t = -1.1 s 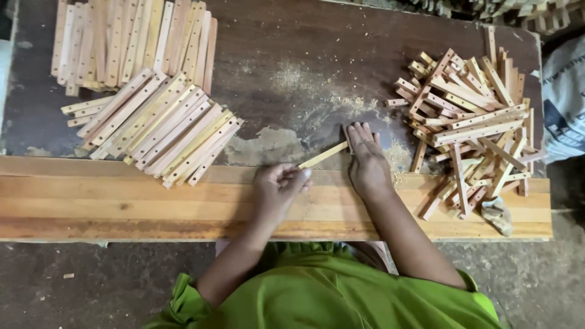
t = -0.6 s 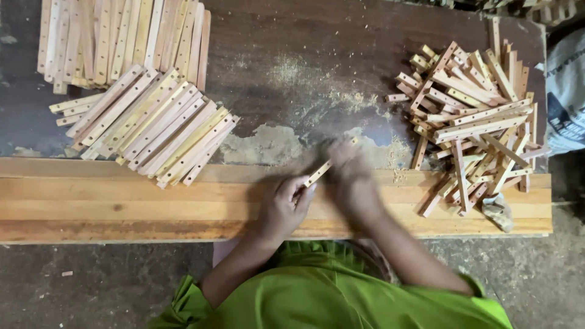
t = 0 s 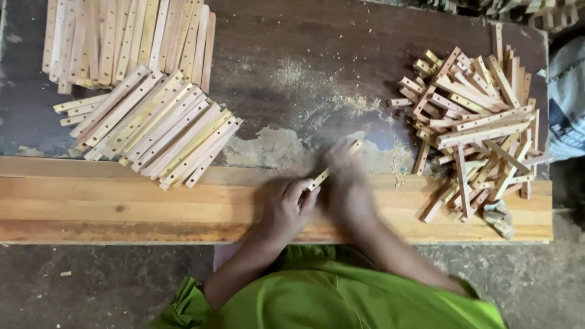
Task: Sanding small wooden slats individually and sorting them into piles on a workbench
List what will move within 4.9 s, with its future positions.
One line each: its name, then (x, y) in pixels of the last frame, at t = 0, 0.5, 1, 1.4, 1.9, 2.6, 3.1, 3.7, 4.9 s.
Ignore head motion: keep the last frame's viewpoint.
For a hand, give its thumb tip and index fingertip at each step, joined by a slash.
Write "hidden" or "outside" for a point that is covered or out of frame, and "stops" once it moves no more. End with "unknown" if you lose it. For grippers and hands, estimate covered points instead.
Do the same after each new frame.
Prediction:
yellowish wooden slat with holes: (335, 166) (286, 161) (111, 110) (130, 111) stops
pinkish wooden slat with holes: hidden hidden hidden hidden (421, 92) (332, 164) (327, 167) stops
folded gray sandpaper: hidden (324, 135) (145, 78) (322, 134) (396, 154) hidden hidden hidden (355, 137)
left hand: (316, 191)/(312, 186) (255, 184)/(253, 177) (103, 151)/(81, 146) (286, 137)/(282, 125) (405, 93)/(411, 83) (309, 184)/(304, 181) (311, 185)/(306, 182) (306, 184)/(303, 182) (309, 186)/(297, 172)
right hand: (338, 176)/(327, 149) (323, 131)/(315, 120) (148, 81)/(130, 71) (329, 122)/(329, 108) (398, 151)/(398, 143) (325, 191)/(315, 163) (350, 166)/(347, 135) (335, 180)/(325, 149) (350, 158)/(346, 129)

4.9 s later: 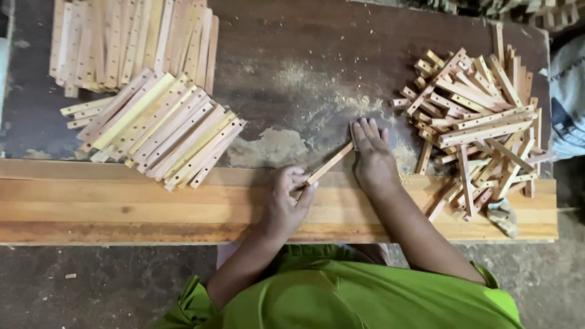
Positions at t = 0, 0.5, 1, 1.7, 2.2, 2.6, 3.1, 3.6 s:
pinkish wooden slat with holes: (329, 164) (328, 153) (331, 163) (322, 160) (330, 161) (327, 158) (326, 159) (330, 166)
left hand: (309, 183)/(296, 169) (307, 176)/(302, 172) (314, 184)/(297, 187) (307, 184)/(291, 179) (309, 189)/(294, 191) (309, 186)/(295, 195) (307, 180)/(294, 175) (311, 187)/(300, 192)
right hand: (349, 155)/(344, 125) (359, 147)/(350, 121) (349, 162)/(343, 132) (336, 158)/(326, 132) (329, 184)/(314, 153) (333, 176)/(320, 152) (352, 148)/(340, 124) (356, 156)/(349, 132)

